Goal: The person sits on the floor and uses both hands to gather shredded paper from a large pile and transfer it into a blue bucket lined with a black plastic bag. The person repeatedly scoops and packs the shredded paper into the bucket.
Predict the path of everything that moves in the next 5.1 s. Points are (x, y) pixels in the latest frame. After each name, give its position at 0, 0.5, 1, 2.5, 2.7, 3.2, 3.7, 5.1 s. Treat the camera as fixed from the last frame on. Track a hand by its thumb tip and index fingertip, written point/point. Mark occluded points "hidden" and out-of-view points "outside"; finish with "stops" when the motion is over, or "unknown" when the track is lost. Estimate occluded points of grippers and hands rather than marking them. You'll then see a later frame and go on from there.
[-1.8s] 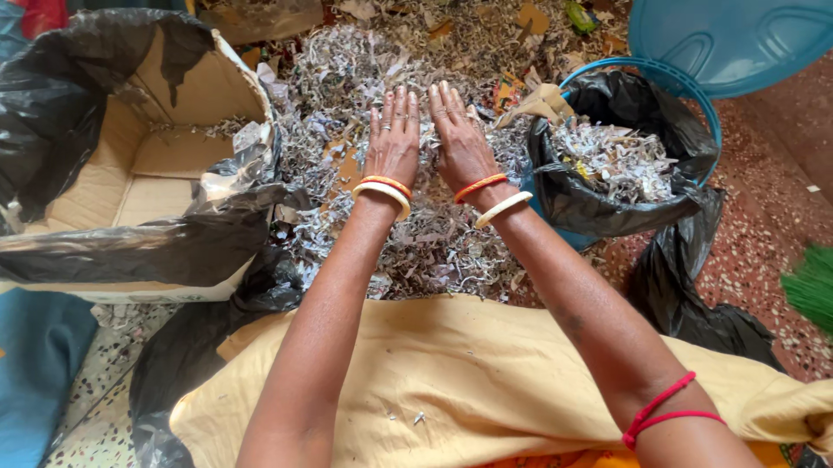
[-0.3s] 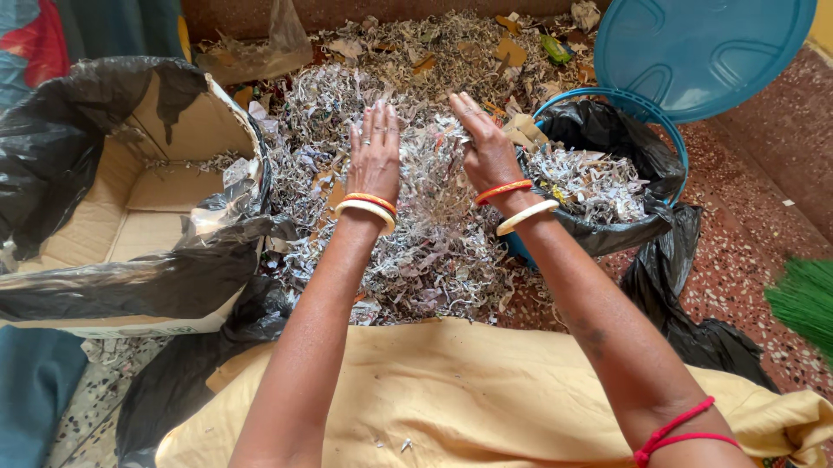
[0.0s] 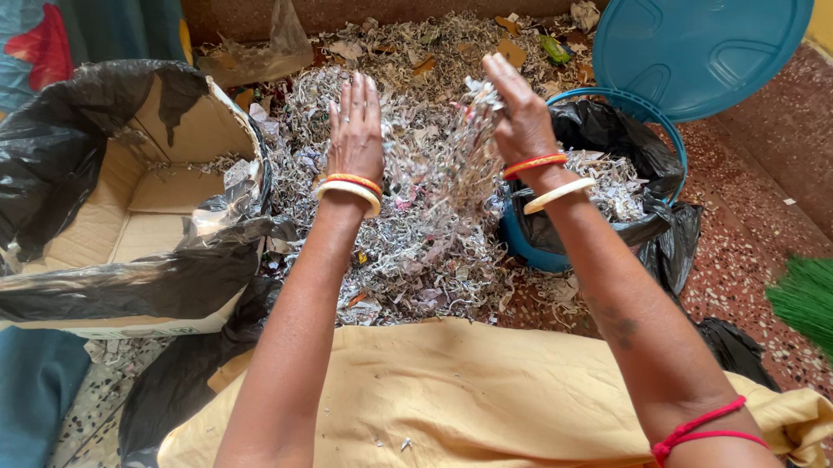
bunch of shredded paper: (436, 143) (528, 100) (617, 136) (570, 186) (566, 191) (570, 202) (577, 193) (573, 192)
left hand: (340, 133)/(370, 76) (437, 63)/outside (567, 68)/(589, 21) (550, 219)/(563, 169) (546, 222)/(558, 177) (540, 216)/(555, 177) (560, 224)/(571, 185) (555, 160)/(550, 127)
right hand: (505, 99)/(485, 58) (617, 58)/(595, 9) (697, 90)/(688, 26) (567, 219)/(568, 184) (566, 223)/(566, 196) (591, 192)/(577, 187) (564, 231)/(559, 218) (559, 204)/(561, 189)

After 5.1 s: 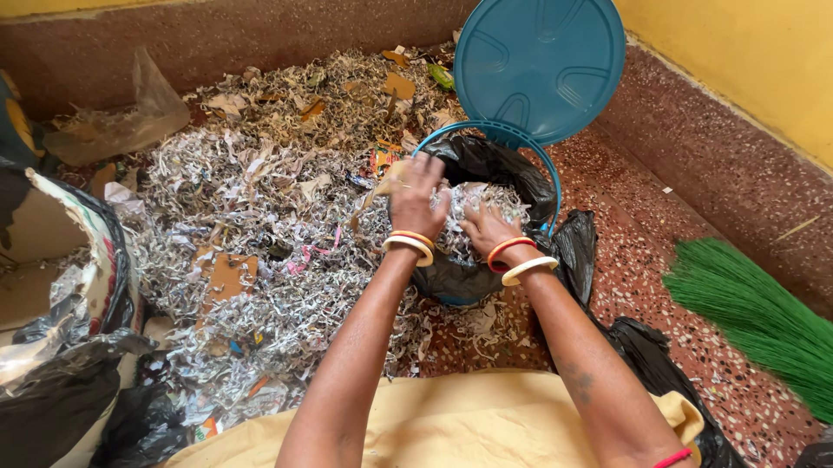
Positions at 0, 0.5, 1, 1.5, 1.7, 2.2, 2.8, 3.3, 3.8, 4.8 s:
bunch of shredded paper: (475, 212) (463, 215) (473, 215) (483, 216) (485, 215) (485, 214) (477, 215) (477, 208) (499, 207) (499, 207)
crumpled brown cardboard scrap: (389, 179) (397, 169) (437, 185) (435, 202) (437, 202) (440, 204) (462, 220) (467, 203) (463, 190) (463, 190)
black plastic bin liner: (478, 216) (478, 216) (478, 216) (478, 216) (478, 211) (474, 213) (470, 197) stops
left hand: (445, 186)/(434, 155) (362, 150)/(359, 151) (462, 199)/(465, 189) (400, 189)/(390, 190) (397, 175)/(390, 174) (390, 186)/(377, 181) (452, 235)/(453, 204) (458, 220)/(450, 181) (435, 229)/(434, 193) (321, 294)/(280, 262)
right hand: (464, 226)/(466, 209) (454, 234)/(459, 213) (457, 189)/(455, 165) (430, 241)/(421, 205) (438, 249)/(426, 215) (431, 241)/(430, 209) (468, 239)/(475, 213) (467, 229)/(474, 199) (433, 238)/(440, 204) (332, 288)/(347, 243)

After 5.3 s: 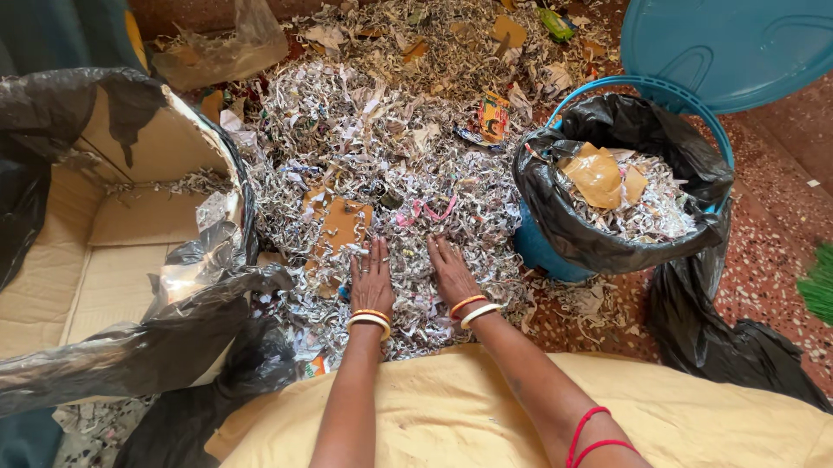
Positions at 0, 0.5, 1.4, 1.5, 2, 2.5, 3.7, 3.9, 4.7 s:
bunch of shredded paper: hidden hidden (405, 252) (405, 252) (402, 253) (400, 242) (399, 214) (392, 208) (392, 189)
left hand: (382, 279)/(381, 236) (387, 284)/(370, 225) (374, 263)/(375, 222) (380, 275)/(379, 226) (378, 271)/(379, 233) (370, 256)/(366, 211) (362, 226)/(363, 166) (347, 200)/(332, 145) (330, 182)/(326, 123)
right hand: (445, 271)/(429, 234) (422, 268)/(419, 219) (438, 251)/(417, 214) (418, 255)/(409, 215) (439, 265)/(414, 228) (439, 238)/(415, 200) (442, 214)/(405, 166) (447, 198)/(415, 148) (452, 175)/(420, 127)

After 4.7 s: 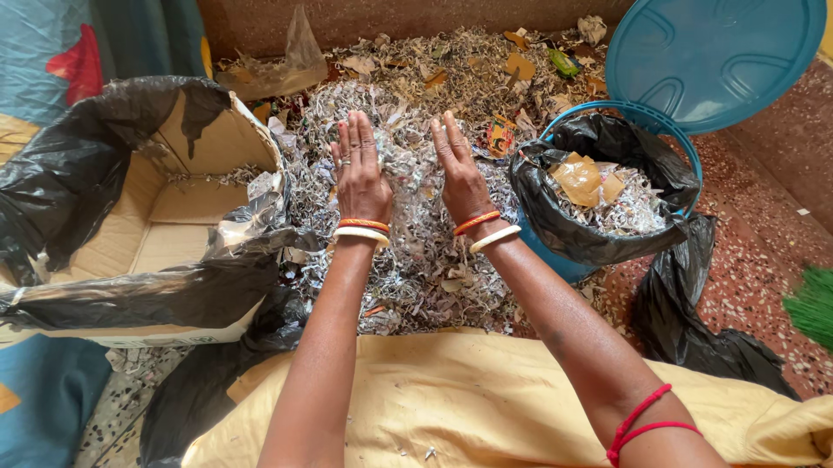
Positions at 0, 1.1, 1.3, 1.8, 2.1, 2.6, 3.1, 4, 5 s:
bunch of shredded paper: (410, 175) (420, 173) (415, 181) (455, 192) (478, 179) (543, 172) (630, 144) (574, 203) (579, 202)
left hand: (359, 170)/(361, 120) (346, 165)/(345, 118) (318, 184)/(310, 135) (406, 171)/(418, 127) (453, 168)/(456, 121) (528, 134)/(549, 89) (599, 99)/(644, 41) (567, 217)/(567, 170) (566, 220)/(568, 165)
right hand: (460, 168)/(435, 124) (503, 137)/(481, 95) (531, 148)/(515, 99) (510, 172)/(489, 127) (514, 169)/(498, 120) (573, 152)/(561, 91) (682, 117)/(683, 43) (576, 215)/(587, 179) (590, 221)/(598, 178)

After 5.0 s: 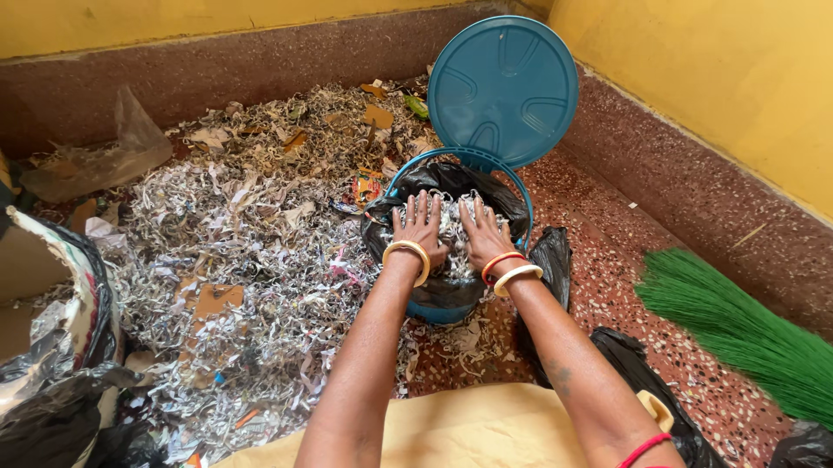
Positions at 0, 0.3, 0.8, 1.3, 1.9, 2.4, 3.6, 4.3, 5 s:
left hand: (444, 248)/(433, 196) (448, 259)/(433, 206) (450, 257)/(442, 199) (453, 245)/(451, 214) (435, 248)/(438, 209) (439, 247)/(437, 210) (453, 275)/(448, 219) (455, 271)/(442, 227) (455, 269)/(441, 230)
right hand: (465, 244)/(463, 203) (460, 252)/(461, 216) (463, 245)/(469, 209) (456, 249)/(465, 222) (445, 243)/(444, 216) (452, 241)/(443, 213) (459, 247)/(452, 246) (452, 222)/(436, 208) (461, 210)/(460, 207)

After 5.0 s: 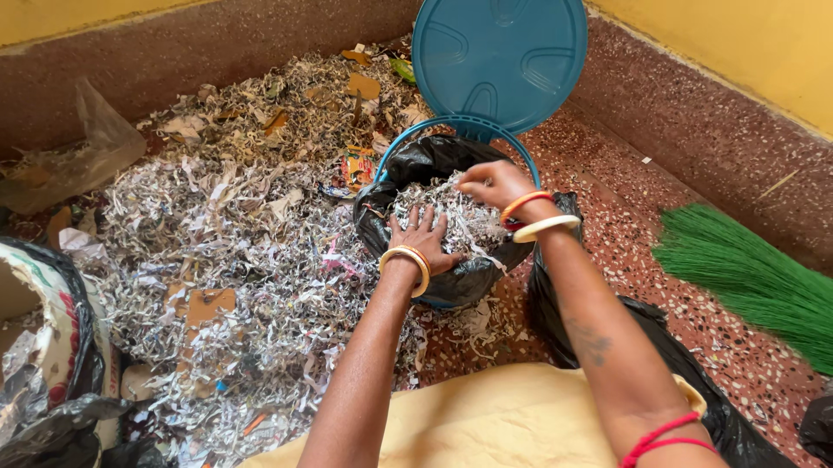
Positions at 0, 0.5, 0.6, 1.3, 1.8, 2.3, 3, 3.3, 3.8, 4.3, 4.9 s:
black plastic bin liner: (442, 217) (451, 217) (454, 218) (451, 216) (451, 216) (451, 216) (463, 227) (457, 225) (451, 229) stops
left hand: (461, 256)/(443, 213) (463, 254)/(448, 213) (463, 254)/(449, 213) (458, 250)/(447, 210) (462, 254)/(447, 209) (422, 200)/(421, 192) (378, 186)/(375, 178) (368, 183)/(366, 170) (411, 229)/(408, 213) (400, 208)/(393, 197) (382, 168)/(383, 151)
right hand: (463, 191)/(462, 186) (547, 222)/(542, 216) (554, 230)/(547, 225) (487, 197)/(479, 192) (458, 245)/(452, 217) (430, 215)/(420, 190) (446, 262)/(427, 234) (449, 256)/(429, 229) (447, 257)/(436, 233) stops

